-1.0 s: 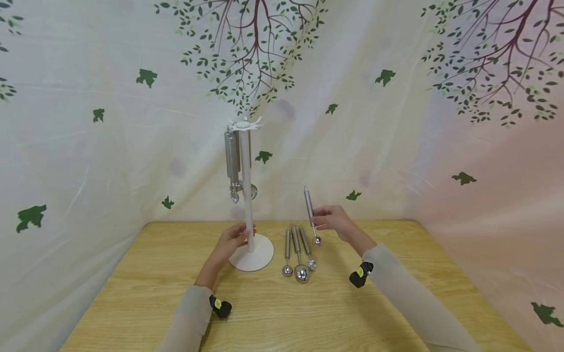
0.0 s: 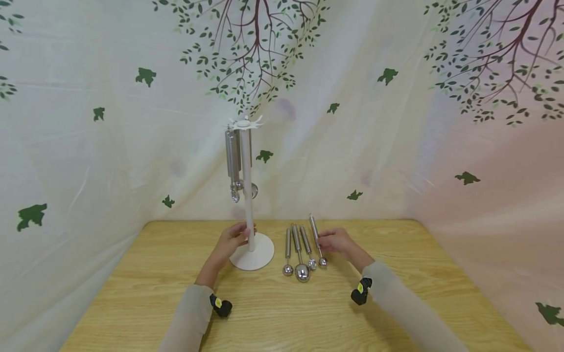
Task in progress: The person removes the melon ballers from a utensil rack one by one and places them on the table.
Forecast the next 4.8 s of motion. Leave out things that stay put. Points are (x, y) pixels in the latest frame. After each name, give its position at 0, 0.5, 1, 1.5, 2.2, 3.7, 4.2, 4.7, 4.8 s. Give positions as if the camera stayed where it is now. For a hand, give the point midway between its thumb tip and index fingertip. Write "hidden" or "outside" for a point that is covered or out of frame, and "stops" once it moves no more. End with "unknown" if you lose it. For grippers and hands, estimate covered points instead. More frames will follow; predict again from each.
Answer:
steel melon baller: (316, 241) (318, 248) (316, 249) stops
right hand: (318, 240) (317, 245) (316, 245) (316, 245) (316, 243) (243, 176) (239, 176) stops

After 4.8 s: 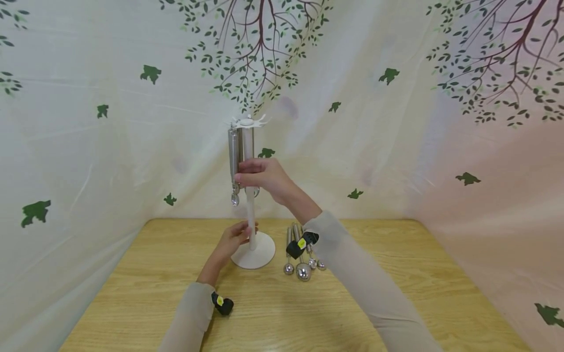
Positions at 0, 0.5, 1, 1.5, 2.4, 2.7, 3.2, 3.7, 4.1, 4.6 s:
small steel melon baller: (234, 165) (234, 165) (236, 170) (265, 184) (314, 210) (322, 222) (325, 235) (323, 240) (323, 242) (322, 245)
right hand: (237, 173) (238, 171) (239, 176) (266, 188) (315, 213) (323, 224) (326, 236) (325, 241) stops

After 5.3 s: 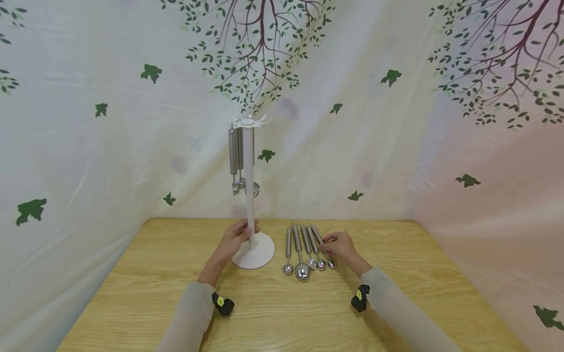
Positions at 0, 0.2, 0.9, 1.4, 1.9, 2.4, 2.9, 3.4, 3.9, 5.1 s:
steel melon baller: (234, 162) (234, 162) (234, 162) (234, 162) (234, 162) (234, 162) (242, 166) (241, 167) (244, 168) (254, 185)
right hand: (323, 245) (323, 244) (324, 240) (304, 215) (267, 184) (253, 168) (246, 167) (242, 167) (243, 168) (256, 184)

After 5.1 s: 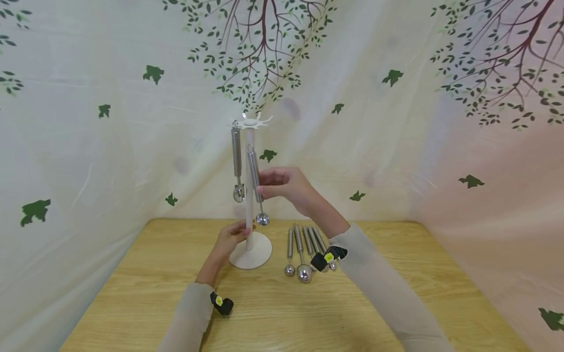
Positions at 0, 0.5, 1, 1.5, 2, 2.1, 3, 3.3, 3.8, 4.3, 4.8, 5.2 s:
steel melon baller: (256, 186) (293, 212) (321, 228) (337, 236) (337, 241) (337, 242) (334, 247) stops
right hand: (258, 184) (293, 209) (320, 224) (335, 232) (336, 238) (335, 239) stops

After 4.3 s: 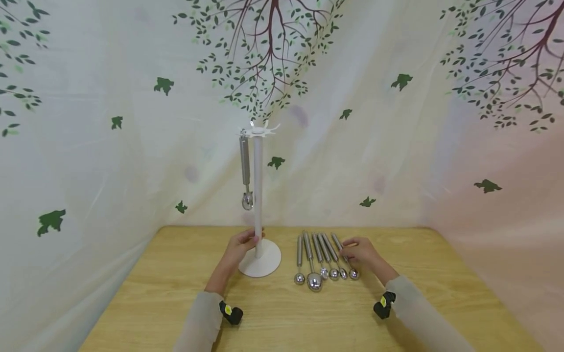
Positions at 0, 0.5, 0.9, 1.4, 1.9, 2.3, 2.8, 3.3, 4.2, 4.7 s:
right hand: (342, 249) (342, 248) (343, 249) (344, 248) (334, 227) (311, 210) (290, 190) (270, 178) (258, 172) (256, 174)

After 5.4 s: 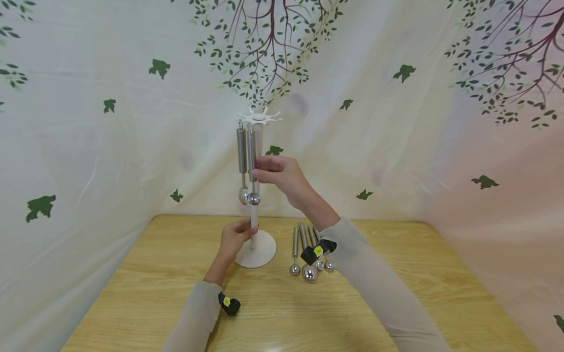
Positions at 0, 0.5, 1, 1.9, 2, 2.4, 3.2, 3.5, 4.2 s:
steel melon baller: (252, 166) (252, 164) (252, 172) (293, 202) (299, 204) (318, 210) (346, 228) (348, 232) (350, 239)
right hand: (254, 168) (254, 165) (254, 173) (295, 204) (300, 206) (319, 211) (346, 226) (348, 230) (350, 237)

